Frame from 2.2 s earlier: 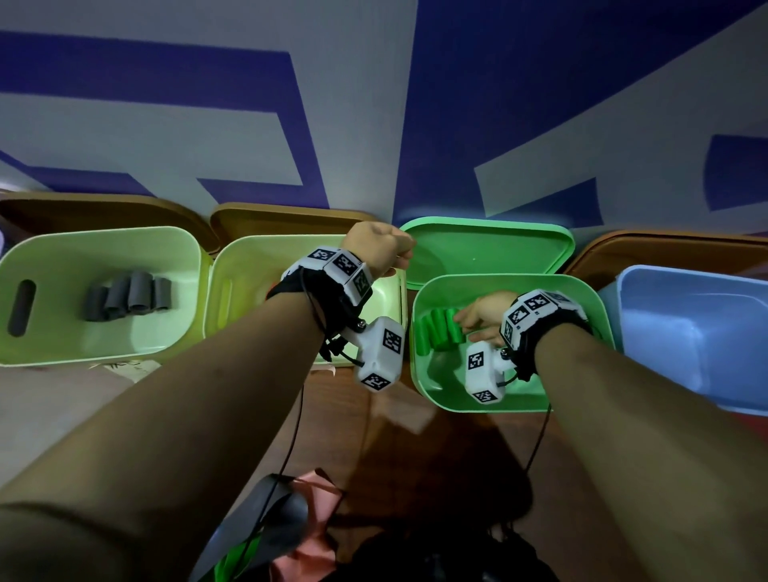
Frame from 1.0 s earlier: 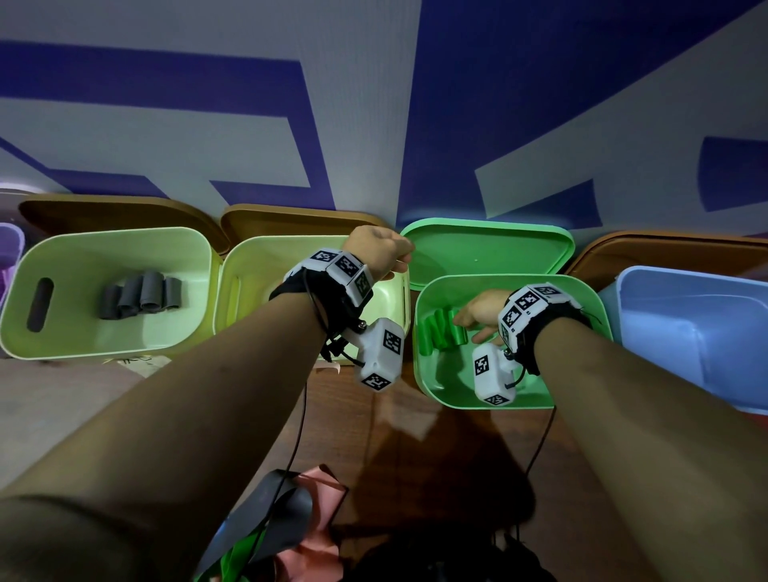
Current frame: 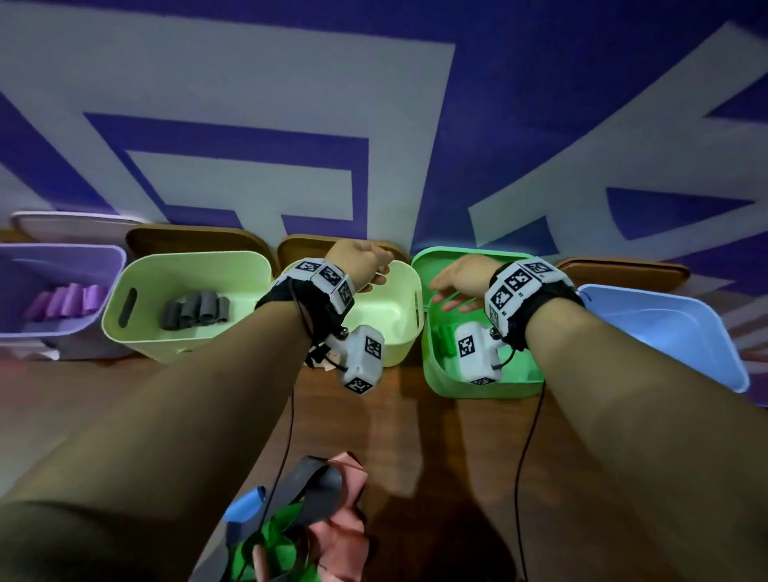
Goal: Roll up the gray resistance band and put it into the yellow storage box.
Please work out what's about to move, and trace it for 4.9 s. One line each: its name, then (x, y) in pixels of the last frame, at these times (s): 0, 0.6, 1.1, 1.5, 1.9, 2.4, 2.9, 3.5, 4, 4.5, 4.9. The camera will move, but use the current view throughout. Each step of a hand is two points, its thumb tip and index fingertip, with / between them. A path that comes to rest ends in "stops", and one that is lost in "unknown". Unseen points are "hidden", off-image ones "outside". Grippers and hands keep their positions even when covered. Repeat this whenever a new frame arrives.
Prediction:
gray resistance band: (306, 490) (306, 490) (306, 490) (306, 490) (318, 449) (302, 411) (279, 431) (281, 429) (279, 456) (226, 436) (240, 509)
left hand: (389, 251)/(394, 257) (285, 355)/(283, 368) (271, 391)/(271, 396) (264, 525)/(259, 537) (319, 556)/(299, 528) (280, 505)/(289, 497) (239, 525)/(257, 543) (236, 577)/(231, 518) (179, 524)/(189, 513) outside/(96, 534) outside
right hand: (432, 283)/(433, 289) (329, 380)/(328, 388) (314, 398)/(316, 397) (306, 514)/(310, 502) (330, 563)/(336, 553) (323, 525)/(306, 518) (268, 543)/(238, 549) (253, 533)/(240, 533) (257, 557)/(234, 549) outside/(139, 554) outside

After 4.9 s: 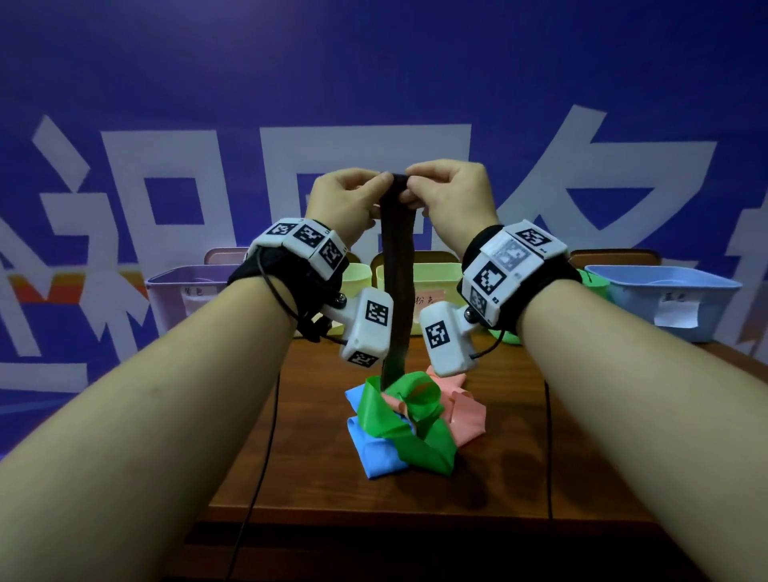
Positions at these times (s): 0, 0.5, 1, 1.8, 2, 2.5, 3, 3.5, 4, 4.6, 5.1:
gray resistance band: (397, 276) (435, 344) (438, 377) (434, 386) (435, 384) (434, 378) (433, 369) (433, 357) (431, 344) (433, 333) (433, 329)
left hand: (388, 174)/(393, 182) (417, 214)/(422, 223) (427, 279)/(428, 288) (428, 291)/(431, 295) (427, 286)/(426, 297) (423, 298)/(427, 290) stops
right hand: (414, 179)/(404, 170) (431, 208)/(439, 226) (430, 281)/(427, 285) (431, 292)/(430, 291) (430, 295)/(431, 289) (430, 295)/(428, 293) (427, 291)/(422, 294) (429, 285)/(424, 294) (429, 288)/(421, 296) (431, 288)/(428, 293) (429, 290)/(422, 298)

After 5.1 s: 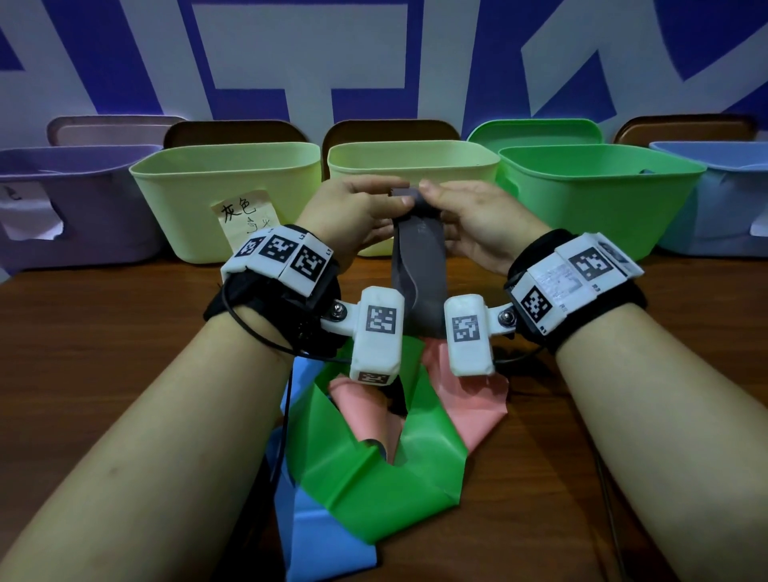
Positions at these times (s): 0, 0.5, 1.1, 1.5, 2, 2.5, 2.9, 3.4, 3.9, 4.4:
gray resistance band: (421, 258) (423, 240) (415, 227) (413, 210) (412, 198) (418, 207) (413, 203) (414, 204) (405, 199) (409, 139)
left hand: (407, 205)/(409, 183) (402, 199)/(413, 190) (404, 199)/(403, 177) (401, 193)/(401, 180) (395, 203)/(405, 202) (407, 186)/(407, 201) (403, 221)/(403, 195) (402, 179)/(404, 198) (401, 189)/(397, 196) (408, 112)/(398, 135)
right hand: (415, 184)/(402, 199) (414, 170)/(402, 185) (413, 183)/(406, 192) (416, 165)/(405, 179) (416, 178)/(412, 175) (417, 194)/(415, 180) (418, 191)/(419, 179) (418, 207)/(416, 182) (410, 191)/(405, 180) (416, 139)/(408, 121)

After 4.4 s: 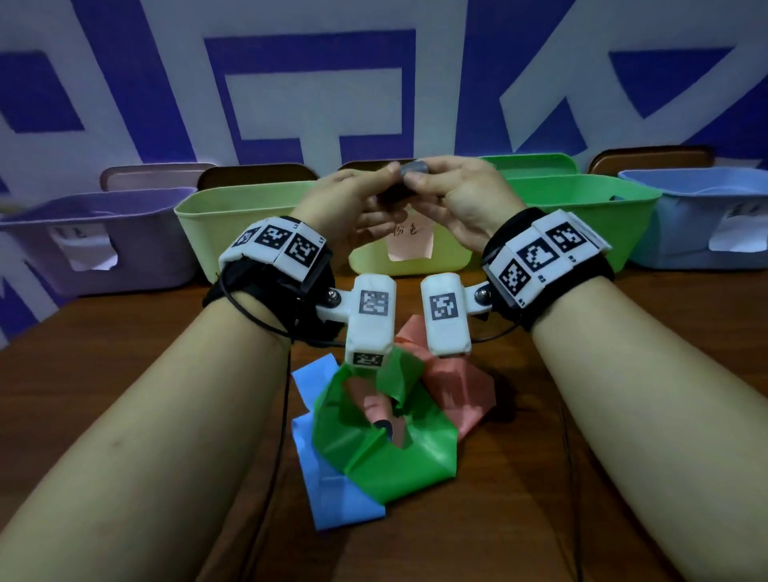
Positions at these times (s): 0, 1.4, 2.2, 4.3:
gray resistance band: (402, 184) (352, 94) (257, 97) (274, 233)
left hand: (400, 165)/(393, 181) (348, 96)/(362, 110) (227, 81)/(232, 93) (251, 203)/(239, 192)
right hand: (408, 183)/(401, 170) (357, 96)/(348, 98) (259, 90)/(270, 83) (275, 222)/(278, 235)

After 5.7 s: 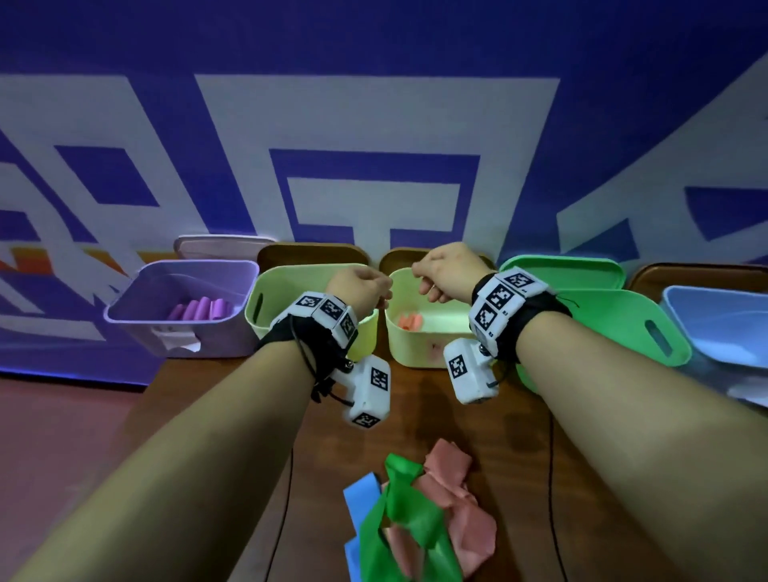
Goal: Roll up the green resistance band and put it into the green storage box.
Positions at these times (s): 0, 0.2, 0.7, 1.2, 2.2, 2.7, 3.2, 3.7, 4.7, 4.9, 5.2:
green resistance band: (408, 516) (408, 516) (408, 516) (413, 496) (419, 479) (417, 480) (448, 481) (432, 496) outside outside (437, 545)
left hand: (386, 280)/(393, 287) (393, 297)/(398, 304) (406, 486)/(402, 499) (401, 531)/(379, 478) (354, 464)/(362, 469) (395, 460)/(372, 421) (441, 505)/(421, 511) (437, 509)/(424, 459) (440, 569)/outside (455, 576)/(458, 578) (445, 498)/(450, 510)
right hand: (415, 268)/(412, 277) (425, 292)/(424, 298) (432, 475)/(436, 480) (427, 511)/(432, 509) (483, 476)/(491, 465) (416, 517)/(419, 539) (450, 478)/(453, 485) (442, 511)/(430, 497) outside/(470, 572) (476, 557)/(470, 542) (461, 493)/(456, 489)

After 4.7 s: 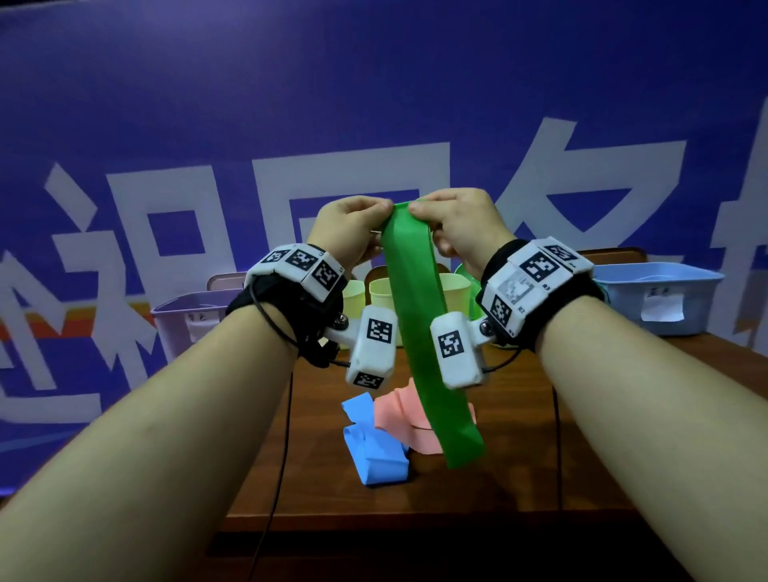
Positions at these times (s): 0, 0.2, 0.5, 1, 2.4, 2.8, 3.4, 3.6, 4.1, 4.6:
green resistance band: (422, 330) (428, 365) (419, 381) (419, 415) (419, 404) stops
left hand: (389, 205)/(395, 212) (401, 227)/(405, 238) (406, 271)/(409, 273) (408, 302)/(408, 310) (402, 298)/(406, 309) (405, 299)/(407, 309) (404, 303)/(405, 304) (404, 304)/(405, 304) stops
right hand: (411, 205)/(406, 214) (414, 230)/(412, 235) (415, 265)/(414, 276) (411, 299)/(409, 306) (407, 295)/(405, 308) (406, 297)/(405, 309) (406, 300)/(406, 306) (407, 303)/(406, 307) stops

